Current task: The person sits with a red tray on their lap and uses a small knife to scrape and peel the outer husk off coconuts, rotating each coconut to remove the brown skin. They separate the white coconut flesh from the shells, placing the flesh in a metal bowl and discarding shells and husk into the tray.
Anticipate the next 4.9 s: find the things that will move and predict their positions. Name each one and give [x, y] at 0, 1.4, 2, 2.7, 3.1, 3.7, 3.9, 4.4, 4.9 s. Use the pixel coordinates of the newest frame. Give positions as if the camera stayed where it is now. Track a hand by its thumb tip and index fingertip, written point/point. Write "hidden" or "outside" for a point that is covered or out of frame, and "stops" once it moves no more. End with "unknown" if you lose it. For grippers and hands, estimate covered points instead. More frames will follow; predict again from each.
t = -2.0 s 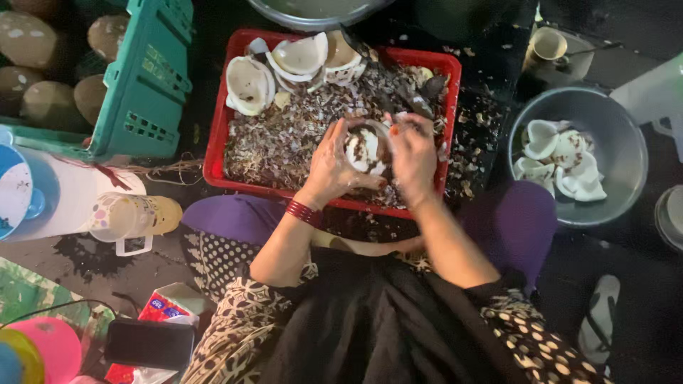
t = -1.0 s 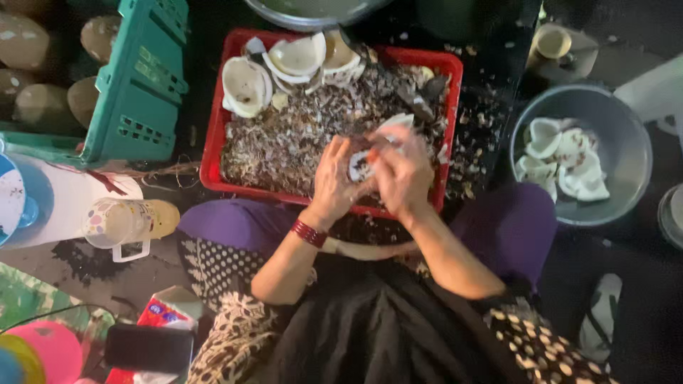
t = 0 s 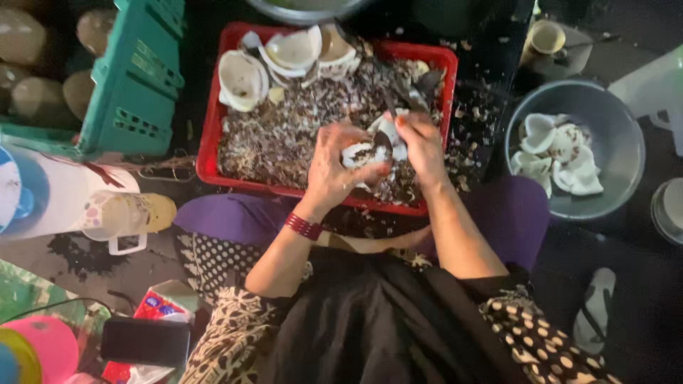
partly peeled coconut: [364, 157] [361, 156] [360, 156] [371, 159] [375, 150] [366, 142] [361, 148] [358, 151] [363, 150]
small dark knife: [392, 111] [377, 115] [379, 121] [397, 122] [409, 120] [391, 112] [385, 115] [352, 133] [400, 108]
left hand: [380, 170]/[360, 138] [382, 167]/[350, 145] [380, 163]/[348, 142] [358, 196]/[386, 136] [377, 179]/[371, 110] [381, 160]/[354, 126] [383, 162]/[351, 121] [373, 156]/[363, 125] [369, 170]/[361, 133]
right hand: [390, 122]/[384, 117] [371, 126]/[371, 126] [381, 123]/[369, 126] [399, 114]/[385, 113] [408, 117]/[397, 114] [383, 127]/[378, 120] [381, 125]/[377, 116] [373, 135]/[376, 120] [398, 126]/[389, 119]

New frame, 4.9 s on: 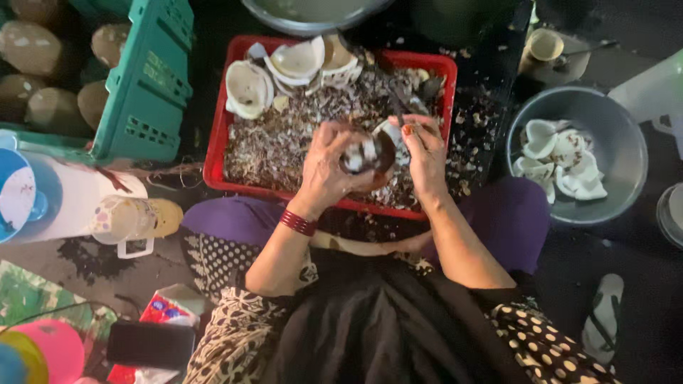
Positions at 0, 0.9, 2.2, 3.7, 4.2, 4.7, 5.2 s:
small dark knife: [401, 115] [392, 117] [390, 118] [379, 116] [348, 140] [388, 121] [364, 126]
left hand: [371, 176]/[363, 139] [380, 173]/[358, 131] [377, 176]/[366, 133] [386, 169]/[358, 135] [380, 163]/[362, 130] [388, 173]/[359, 131] [386, 173]/[330, 123]
right hand: [400, 132]/[391, 125] [394, 137]/[388, 128] [383, 132]/[382, 129] [373, 133]/[378, 126] [373, 145]/[374, 131] [381, 138]/[384, 141] [374, 138]/[379, 139]

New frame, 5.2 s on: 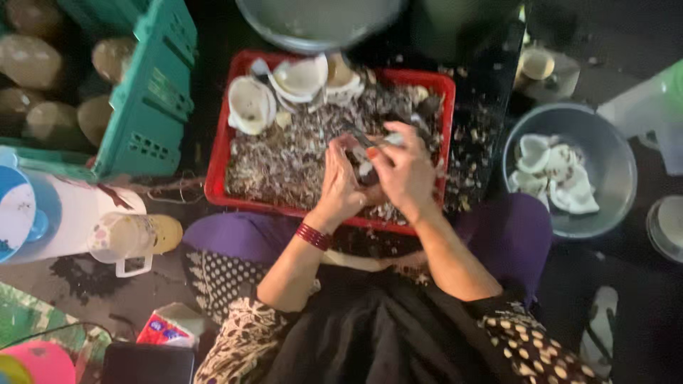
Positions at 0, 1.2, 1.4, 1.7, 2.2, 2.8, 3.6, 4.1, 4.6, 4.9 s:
small dark knife: [364, 140] [381, 139] [394, 139] [393, 136] [371, 147] [372, 144] [365, 138] [395, 138] [381, 139] [382, 141]
left hand: [386, 186]/[332, 138] [384, 196]/[350, 146] [382, 193]/[350, 143] [387, 190]/[366, 155] [388, 187]/[364, 151] [386, 185]/[354, 155] [385, 185]/[364, 160] [389, 184]/[361, 150] [375, 194]/[369, 146] [382, 197]/[369, 147]
right hand: [374, 152]/[378, 153] [380, 148]/[381, 144] [387, 142]/[380, 145] [396, 147]/[384, 143] [381, 154]/[382, 156] [383, 150]/[383, 146] [378, 150]/[380, 149] [396, 141]/[384, 142] [386, 149]/[378, 139] [378, 154]/[374, 141]

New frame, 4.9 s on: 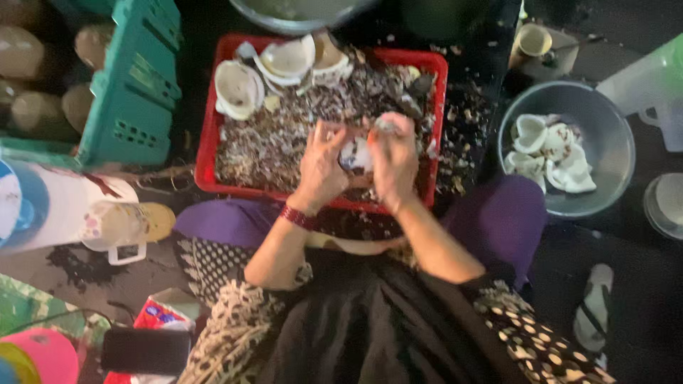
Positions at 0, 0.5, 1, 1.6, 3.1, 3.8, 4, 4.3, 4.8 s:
small dark knife: [375, 125] [373, 130] [374, 120] [373, 115] [374, 113] [390, 117] [354, 122] [357, 130] [383, 115]
left hand: [376, 182]/[361, 131] [372, 179]/[361, 133] [366, 184]/[359, 133] [375, 170]/[339, 134] [376, 177]/[343, 130] [377, 175]/[353, 133] [377, 167]/[351, 127] [380, 164]/[349, 124] [374, 165]/[356, 128]
right hand: [370, 138]/[367, 125] [366, 138]/[366, 124] [378, 126]/[372, 117] [368, 124]/[372, 135] [373, 136]/[372, 126] [379, 129]/[381, 126] [366, 138]/[367, 123] [371, 130]/[375, 129] [380, 134]/[374, 127]

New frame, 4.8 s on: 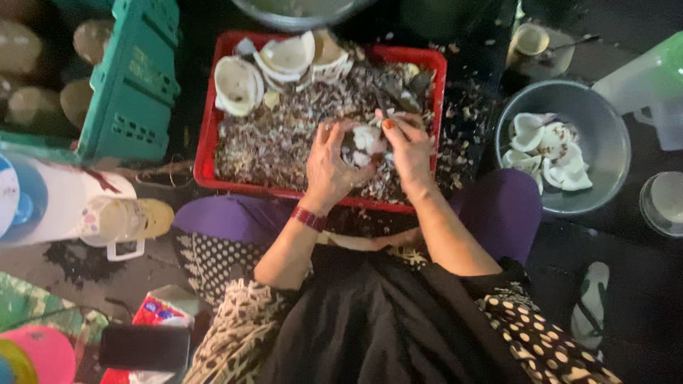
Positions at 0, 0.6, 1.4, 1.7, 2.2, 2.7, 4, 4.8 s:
partly peeled coconut: [363, 144] [367, 152] [355, 147] [358, 153] [353, 154] [359, 154] [362, 152] [366, 148]
small dark knife: [382, 112] [385, 119] [389, 107] [383, 104] [374, 124] [379, 115] [389, 115] [382, 109]
left hand: [373, 162]/[355, 124] [372, 171]/[360, 130] [368, 164]/[342, 129] [373, 172]/[354, 130] [373, 165]/[360, 130] [375, 166]/[365, 135] [367, 180]/[341, 120] [369, 178]/[364, 121]
right hand: [379, 131]/[373, 124] [382, 126]/[380, 125] [385, 127]/[378, 120] [388, 120]/[381, 106] [372, 128]/[372, 116] [374, 127]/[377, 126] [393, 128]/[381, 121] [378, 127]/[379, 120]

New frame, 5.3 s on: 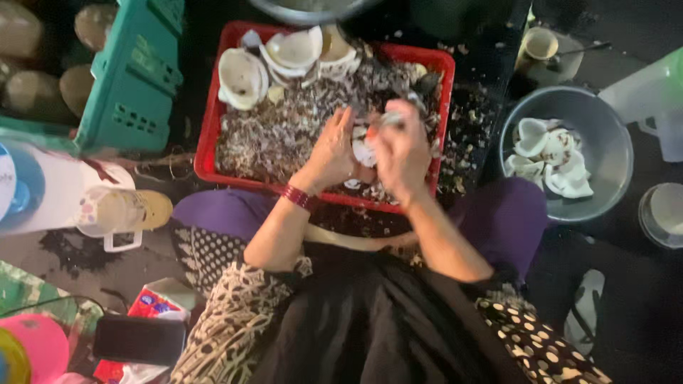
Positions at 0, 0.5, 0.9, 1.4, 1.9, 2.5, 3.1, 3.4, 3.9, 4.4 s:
small dark knife: [376, 119] [389, 111] [382, 115] [344, 135] [397, 112] [407, 115] [401, 105] [392, 113] [342, 141] [383, 110]
left hand: [375, 175]/[352, 107] [379, 184]/[369, 118] [381, 166]/[357, 118] [377, 151]/[371, 117] [377, 170]/[359, 122] [380, 172]/[360, 116] [381, 169]/[363, 115] [379, 178]/[361, 108] [372, 169]/[376, 123] [372, 175]/[364, 117]
right hand: [370, 134]/[369, 123] [388, 117]/[385, 107] [382, 132]/[379, 127] [375, 139]/[374, 123] [382, 129]/[384, 127] [387, 125]/[388, 123] [395, 114]/[389, 108] [390, 124]/[383, 114] [363, 140]/[358, 121] [371, 127]/[378, 105]

